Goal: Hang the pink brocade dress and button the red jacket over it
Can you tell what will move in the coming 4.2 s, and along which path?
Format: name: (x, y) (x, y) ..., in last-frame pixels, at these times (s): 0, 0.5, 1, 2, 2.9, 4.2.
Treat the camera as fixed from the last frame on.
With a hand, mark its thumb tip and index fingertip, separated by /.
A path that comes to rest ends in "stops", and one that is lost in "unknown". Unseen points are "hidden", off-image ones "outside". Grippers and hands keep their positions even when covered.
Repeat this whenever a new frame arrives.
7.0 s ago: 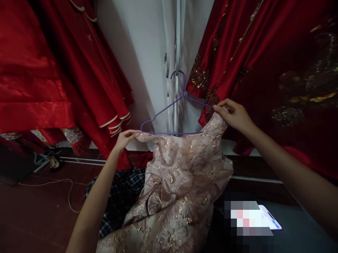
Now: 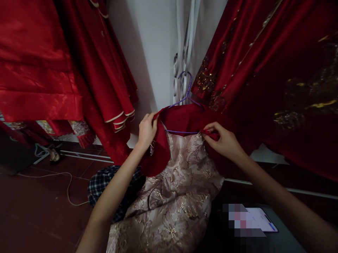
red jacket with flower buttons: (187, 126) (187, 134) (188, 136) stops
left hand: (157, 119)/(159, 114) (187, 143)/(188, 136) (181, 141)/(182, 139) (180, 139)/(183, 136) (165, 147)/(163, 142) (163, 145)/(164, 141)
right hand: (204, 136)/(207, 130) (189, 141)/(189, 137) (188, 141)/(186, 137) (182, 151)/(190, 130) (192, 163)/(183, 149) (168, 143)/(168, 138)

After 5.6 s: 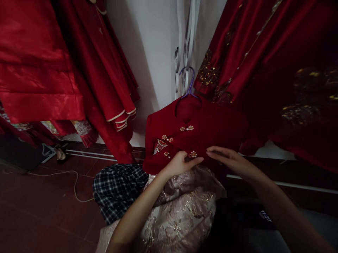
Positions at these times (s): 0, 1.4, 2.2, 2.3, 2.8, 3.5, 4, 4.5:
left hand: (204, 160)/(203, 161) (165, 155)/(169, 153) (168, 155)/(167, 153) (167, 155)/(167, 153) (163, 157)/(163, 153) (167, 157)/(166, 155) (167, 157)/(167, 153) (167, 157)/(167, 156)
right hand: (208, 154)/(204, 152) (180, 159)/(179, 158) (171, 153)/(170, 151) (171, 153)/(170, 151) (177, 153)/(177, 146) (172, 159)/(172, 153) stops

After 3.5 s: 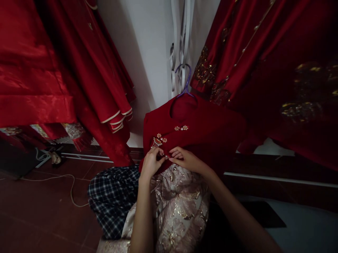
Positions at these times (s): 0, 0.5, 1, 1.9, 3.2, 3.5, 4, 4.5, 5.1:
left hand: (165, 158)/(165, 156) (165, 158)/(165, 154) (166, 159)/(165, 158) (170, 158)/(168, 157) (166, 157)/(166, 156) (166, 159)/(165, 156) (167, 158)/(164, 157) (161, 142)/(163, 143) (164, 139)/(160, 138)
right hand: (170, 160)/(171, 154) (170, 159)/(170, 154) (170, 160)/(171, 155) (168, 161)/(170, 157) (169, 157)/(169, 153) (169, 158)/(169, 154) (169, 158)/(169, 154) (176, 158)/(175, 154) (180, 160)/(180, 158)

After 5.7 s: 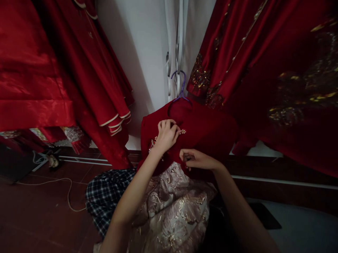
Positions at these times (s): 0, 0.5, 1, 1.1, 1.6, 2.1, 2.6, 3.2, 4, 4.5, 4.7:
pink brocade dress: (171, 208) (171, 208) (171, 208) (171, 208) (171, 208) (176, 188) (175, 188) (172, 196) (178, 192) stops
red jacket with flower buttons: (186, 138) (186, 138) (181, 139) (181, 139) (183, 121) (146, 157) (140, 156) stops
left hand: (181, 132)/(179, 130) (180, 132)/(180, 130) (166, 125)/(166, 119) (162, 124)/(159, 113) (145, 121)/(146, 118) (147, 151)/(148, 150) (153, 115)/(155, 116) (148, 140)/(148, 140) (176, 145)/(180, 142) stops
right hand: (187, 166)/(183, 161) (187, 162)/(186, 158) (177, 118)/(176, 113) (172, 120)/(188, 115) unknown

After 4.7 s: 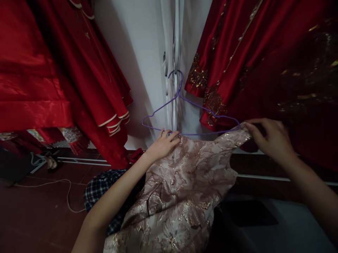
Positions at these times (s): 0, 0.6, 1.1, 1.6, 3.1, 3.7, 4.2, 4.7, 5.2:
red jacket with flower buttons: (134, 155) (134, 155) (134, 155) (134, 155) (140, 158) (137, 148) (151, 135) (151, 138) (149, 142)
left hand: (174, 145)/(180, 141) (173, 145)/(179, 141) (177, 144)/(181, 142) (153, 126)/(154, 126) (146, 143)/(144, 143) (142, 124)/(143, 123) (166, 97)/(168, 101) (164, 109)/(160, 113) (164, 106)/(161, 113)
right hand: (247, 127)/(245, 124) (248, 130)/(245, 126) (237, 118)/(236, 116) (215, 110)/(213, 110) (216, 107)/(215, 108) (217, 106)/(215, 108) (214, 109)/(214, 111) (213, 110)/(215, 112) unknown

